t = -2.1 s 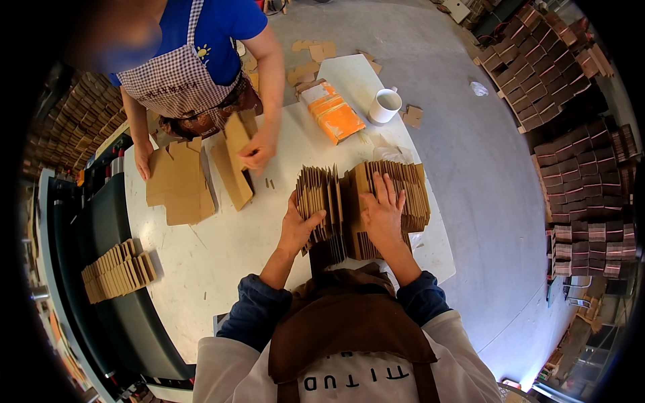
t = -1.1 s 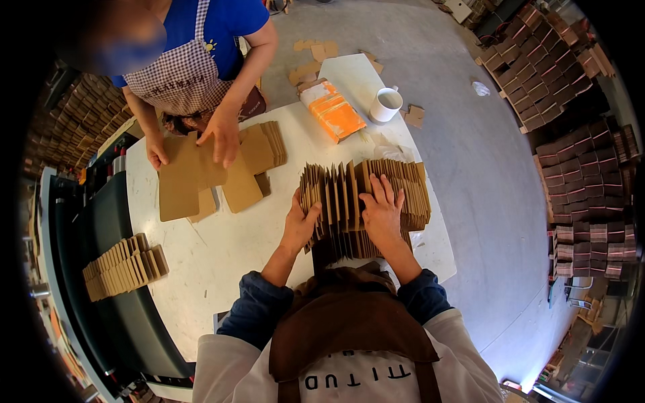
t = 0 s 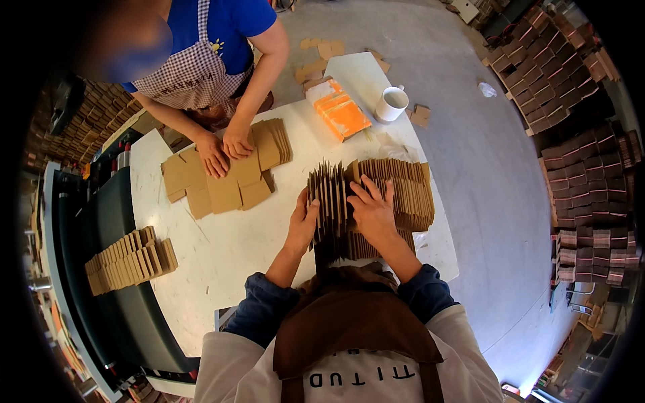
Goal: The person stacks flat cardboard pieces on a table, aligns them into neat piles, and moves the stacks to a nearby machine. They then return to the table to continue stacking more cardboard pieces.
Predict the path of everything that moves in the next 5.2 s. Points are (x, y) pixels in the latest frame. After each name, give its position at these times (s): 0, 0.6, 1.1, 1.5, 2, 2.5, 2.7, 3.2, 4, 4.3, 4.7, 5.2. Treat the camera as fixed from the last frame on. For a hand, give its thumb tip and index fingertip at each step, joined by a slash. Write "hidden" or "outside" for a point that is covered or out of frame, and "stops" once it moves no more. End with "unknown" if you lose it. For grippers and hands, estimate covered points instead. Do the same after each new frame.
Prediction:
thick stack of folded cardboard blanks: (371, 207) (373, 207) (382, 207) (381, 206) (374, 206) (372, 209) (375, 206) (373, 205) (362, 215) stops
thin bundle of cardboard blanks: hidden hidden (316, 211) (315, 212) (267, 242) (279, 239) (311, 214) (334, 201) hidden hidden hidden hidden
left hand: (316, 200)/(311, 189) (321, 208)/(304, 189) (330, 219)/(304, 196) (322, 224)/(300, 202) (243, 247)/(244, 233) (268, 246)/(263, 230) (312, 223)/(299, 207) (354, 232)/(331, 202) (191, 261)/(192, 261) (186, 275)/(189, 269) (183, 264)/(181, 264) (175, 263)/(171, 260)
right hand: (356, 210)/(352, 201) (355, 208)/(354, 193) (351, 207)/(355, 185) (352, 208)/(354, 187) (354, 209)/(355, 189) (358, 209)/(356, 193) (355, 211)/(350, 199) (335, 209)/(351, 200) (355, 206)/(366, 200) (358, 203)/(369, 199) stops

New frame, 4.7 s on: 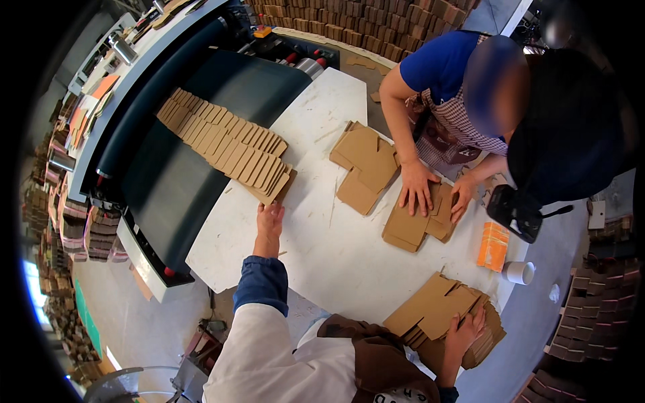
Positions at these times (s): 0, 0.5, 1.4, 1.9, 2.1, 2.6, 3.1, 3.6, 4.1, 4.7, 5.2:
flat brown cardboard blank: hidden hidden (321, 246) (325, 232) (321, 227) (321, 223) (328, 231) (320, 225) stops
left hand: (273, 201)/(270, 197) (269, 194)/(268, 187) (329, 292)/(330, 292) (318, 251)/(293, 245) (311, 246)/(292, 236) (302, 240)/(290, 231) (305, 247)/(306, 244) (398, 294)/(396, 278) (418, 289)/(408, 277) (411, 287)/(399, 279) (413, 289)/(406, 283)
right hand: (457, 317)/(464, 320) (457, 316)/(464, 316) (457, 315)/(464, 315) (455, 314)/(463, 312) (453, 313)/(461, 312) (453, 314)/(461, 313) (449, 315)/(458, 313) (446, 322)/(457, 314) (474, 355)/(479, 352) (470, 341)/(473, 342) (470, 338)/(470, 337)

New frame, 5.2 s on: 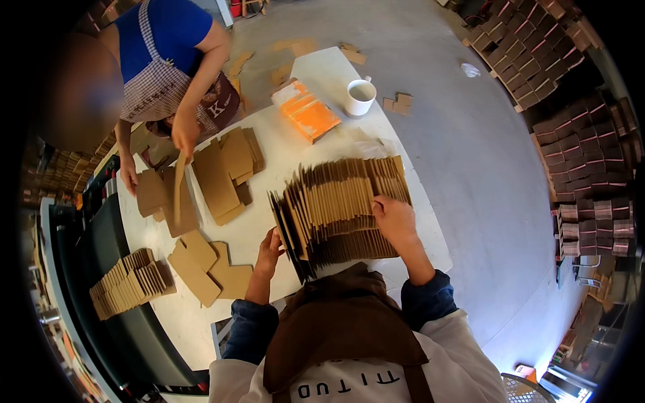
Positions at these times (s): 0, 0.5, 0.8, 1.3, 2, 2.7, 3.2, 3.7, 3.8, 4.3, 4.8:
thick stack of folded cardboard blanks: (340, 210) (338, 209) (342, 206) (349, 204) (310, 218) (265, 331) stops
folded cardboard box blank: hidden hidden hidden hidden (354, 189) (297, 207) (260, 207) (299, 198) (295, 202) (293, 205) (294, 224)
left hand: (274, 231)/(282, 226) (279, 222)/(277, 215) (285, 221)/(271, 209) unknown
right hand: (375, 203)/(376, 201) (370, 202)/(372, 199) (357, 215)/(357, 205) (350, 210)/(353, 205) (369, 192)/(375, 191) (379, 216)/(377, 202) (331, 172)/(321, 156) (336, 162)/(332, 166) (333, 163)/(330, 168) (332, 160)/(328, 165) (325, 177)/(321, 178)

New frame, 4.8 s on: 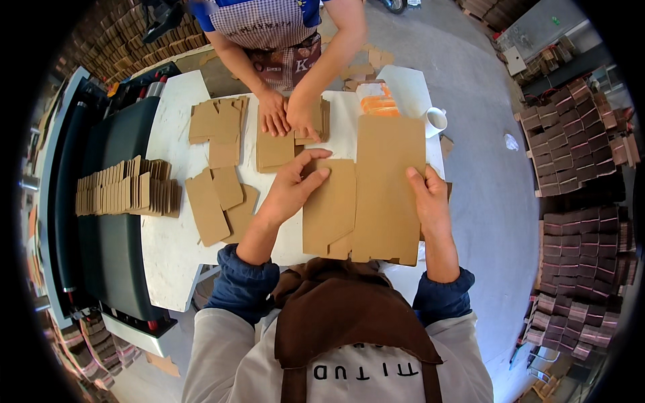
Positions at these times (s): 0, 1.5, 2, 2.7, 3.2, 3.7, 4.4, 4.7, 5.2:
folded cardboard box blank: (367, 193) (360, 219) (355, 209) (346, 219) (340, 199) (333, 185) (344, 172) (320, 202) (296, 205)
left hand: (327, 172)/(328, 158) (327, 228)/(323, 223) (332, 217)/(334, 213) (317, 207)/(300, 187) (304, 189)/(322, 177) (295, 183)/(327, 175) (291, 174)/(298, 155) (277, 216)/(282, 198) (250, 210)/(264, 194)
right hand: (411, 168)/(404, 168) (402, 181)/(396, 177) (389, 193)/(384, 182) (358, 213)/(365, 199) (353, 200)/(374, 179) (347, 203)/(380, 167) (395, 157)/(385, 143) (357, 190)/(345, 183) (345, 203)/(331, 193)

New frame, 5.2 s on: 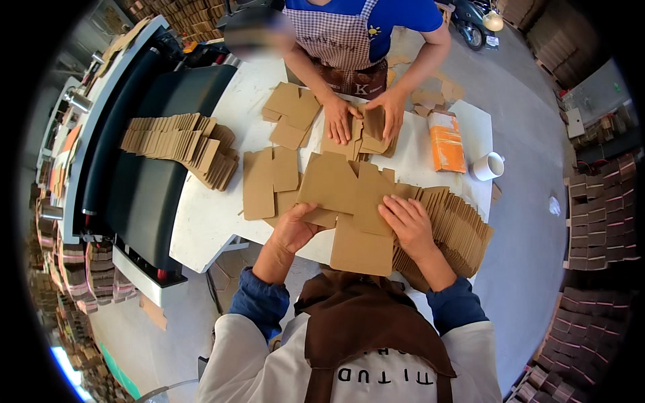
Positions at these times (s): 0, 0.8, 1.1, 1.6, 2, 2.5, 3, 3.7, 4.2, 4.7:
thick stack of folded cardboard blanks: (443, 237) (419, 230) (411, 222) stops
flat brown cardboard blank: (268, 179) (268, 179) (267, 179) (274, 185) (277, 197) (272, 203) (246, 193) (208, 175) (199, 174) (175, 170)
flat brown cardboard blank: (284, 205) (284, 205) (284, 205) (284, 205) (295, 225) (287, 236) (247, 213) (197, 173) (187, 172) (162, 162)
folded cardboard box blank: (350, 207) (365, 211) hidden hidden hidden hidden hidden hidden hidden hidden
long overlapping batch of cardboard blanks: (183, 144) (183, 144) (183, 144) (183, 144) (183, 144) (183, 144) (183, 144) (180, 137) (179, 140) (170, 139)
left hand: (305, 198)/(321, 188) (367, 229)/(355, 208) (265, 201)/(253, 194) (266, 204)/(263, 207) (281, 230)/(281, 233) (265, 228)/(269, 231) (183, 159)/(180, 155) (188, 137)/(182, 124) (167, 142)/(166, 129) (156, 140)/(155, 130)
right hand: (394, 219)/(384, 206) (385, 236)/(386, 224) (312, 207)/(318, 198) (310, 172)/(316, 174) (308, 180)/(316, 177) (300, 183)/(302, 184) (272, 163)/(272, 165) (237, 135)/(235, 137) (223, 133)/(224, 135) (192, 121)/(192, 123)

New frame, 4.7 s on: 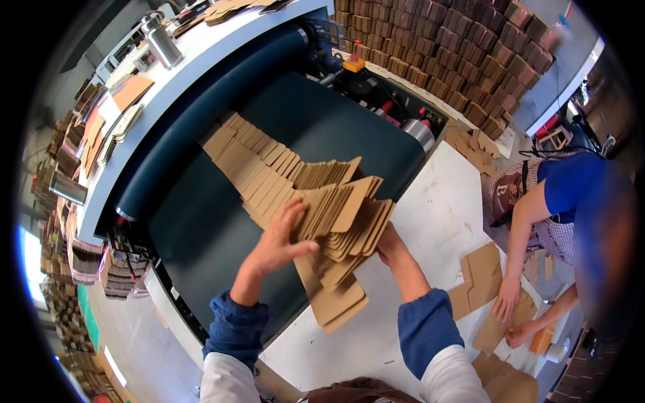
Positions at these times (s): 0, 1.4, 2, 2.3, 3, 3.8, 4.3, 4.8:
long overlapping batch of cardboard blanks: (307, 207) (346, 258) (375, 306) (387, 321) (397, 330) (382, 347) (390, 342) (390, 342)
left hand: (316, 238)/(308, 205) (280, 227)/(272, 209) (314, 299)/(306, 263) (346, 324)/(348, 298) (360, 305)/(362, 271) (375, 347)/(360, 317) (385, 356)/(363, 323) (380, 354)/(355, 320)
right hand: (367, 216)/(359, 212) (401, 290)/(408, 278) (427, 317)/(422, 302) (442, 316)/(423, 307) (454, 346)/(438, 335) (433, 366)/(440, 342) (444, 360)/(446, 344) (443, 361)/(451, 346)

